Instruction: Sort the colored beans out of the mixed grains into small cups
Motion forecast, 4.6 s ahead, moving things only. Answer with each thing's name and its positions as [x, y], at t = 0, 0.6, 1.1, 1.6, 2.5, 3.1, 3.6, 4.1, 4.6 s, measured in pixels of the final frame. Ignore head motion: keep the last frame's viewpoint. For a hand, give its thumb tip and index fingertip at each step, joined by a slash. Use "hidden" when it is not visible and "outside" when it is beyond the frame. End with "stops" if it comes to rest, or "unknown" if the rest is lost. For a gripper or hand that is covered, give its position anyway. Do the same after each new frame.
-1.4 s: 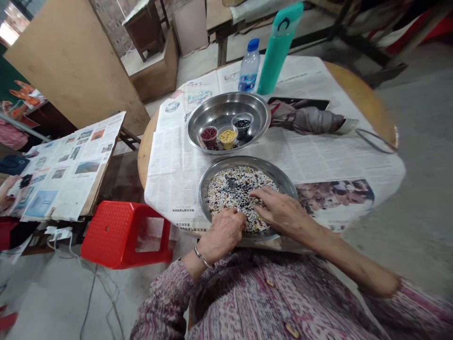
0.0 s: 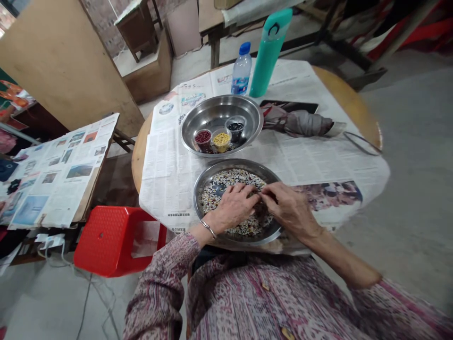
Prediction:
left hand: [254, 208]/[258, 200] [261, 209]/[268, 193] [238, 191]/[228, 184] [244, 202]/[252, 200] [250, 209]/[250, 198] [242, 196]/[243, 185] [260, 226]/[271, 225] [234, 196]/[230, 193] [251, 199]/[258, 198]

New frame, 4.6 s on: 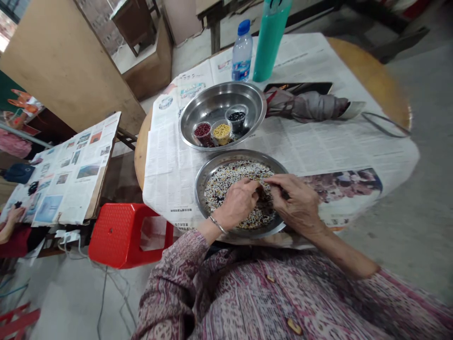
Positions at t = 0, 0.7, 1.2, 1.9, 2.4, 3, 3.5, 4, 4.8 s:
left hand: [254, 192]/[261, 191] [244, 188]/[247, 189] [219, 205]/[224, 205] [218, 205]/[222, 207] stops
right hand: [273, 185]/[261, 182] [265, 186]/[262, 187] [247, 211]/[244, 197] [237, 187]/[234, 181] [230, 185]/[228, 182] [233, 211]/[224, 210] [252, 181]/[245, 178] [234, 200]/[230, 199] [230, 187]/[217, 189]

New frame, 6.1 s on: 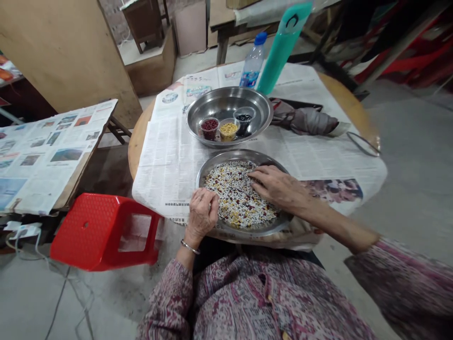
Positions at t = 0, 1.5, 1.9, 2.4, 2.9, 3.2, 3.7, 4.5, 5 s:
left hand: [216, 196]/[219, 203] [221, 199]/[219, 208] [221, 198]/[219, 209] [221, 199]/[219, 210] [221, 198]/[219, 208] [219, 198]/[218, 207] [217, 197]/[217, 205] [219, 196]/[216, 206] [227, 185]/[223, 170]
right hand: [251, 182]/[244, 179] [211, 125]/[208, 126] [208, 128]/[206, 128] [206, 126]/[206, 127] [220, 167]/[218, 171] [226, 210]/[221, 217] [212, 188]/[209, 189] [251, 199]/[240, 200] [270, 196]/[255, 195]

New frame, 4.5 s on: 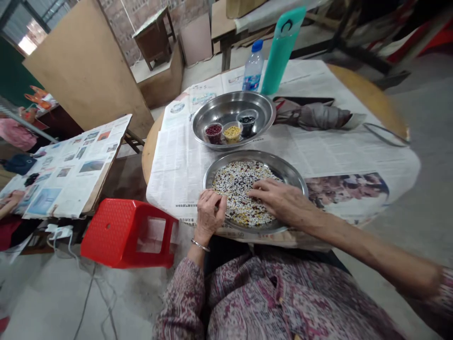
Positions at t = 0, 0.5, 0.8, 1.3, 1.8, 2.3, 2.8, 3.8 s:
left hand: [225, 196]/[224, 206] [235, 186]/[230, 172] [259, 191]/[252, 180] [261, 211]/[272, 212] [241, 196]/[236, 178] [273, 206]/[283, 199] [241, 193]/[238, 187] [255, 195]/[263, 193]
right hand: [260, 199]/[249, 200] [279, 195]/[263, 194] [276, 190]/[264, 187] [279, 191]/[270, 190] [288, 190]/[280, 184] [291, 189]/[279, 180] [288, 189]/[277, 179] [287, 190]/[276, 180]

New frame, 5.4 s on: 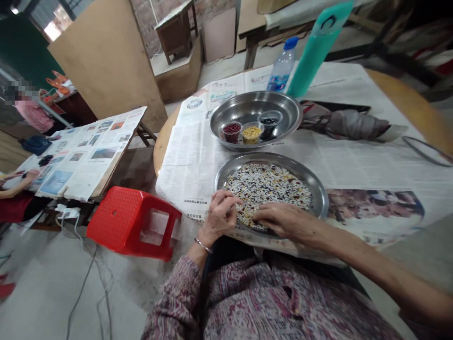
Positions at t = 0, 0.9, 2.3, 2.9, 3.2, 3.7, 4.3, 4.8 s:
left hand: [233, 206]/[242, 204] [238, 205]/[239, 200] [235, 204]/[237, 195] [253, 221]/[248, 197] [259, 204]/[262, 189] [260, 202]/[267, 192] [264, 198]/[265, 179] [268, 208]/[275, 204]
right hand: [256, 214]/[252, 220] [266, 182]/[255, 183] [236, 199]/[235, 200] [283, 197]/[272, 185] [271, 197]/[262, 189] [272, 196]/[264, 198] [280, 209]/[273, 197] [275, 197]/[266, 195]

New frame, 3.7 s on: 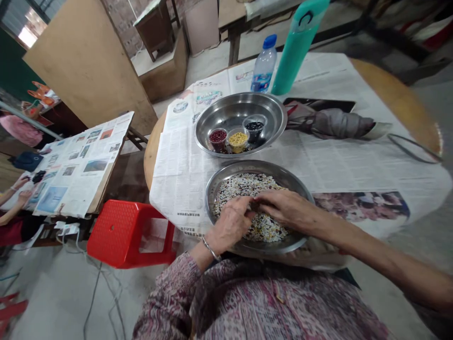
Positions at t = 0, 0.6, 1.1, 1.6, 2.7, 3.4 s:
left hand: [251, 211]/[257, 201] [255, 205]/[254, 186] [259, 216]/[265, 212] [248, 207]/[257, 205] [233, 220]/[239, 217] [232, 219]/[238, 216]
right hand: [262, 204]/[255, 206] [271, 216]/[264, 204] [265, 204]/[257, 202] [275, 208]/[266, 206] [250, 206]/[242, 210] [257, 191]/[247, 187]

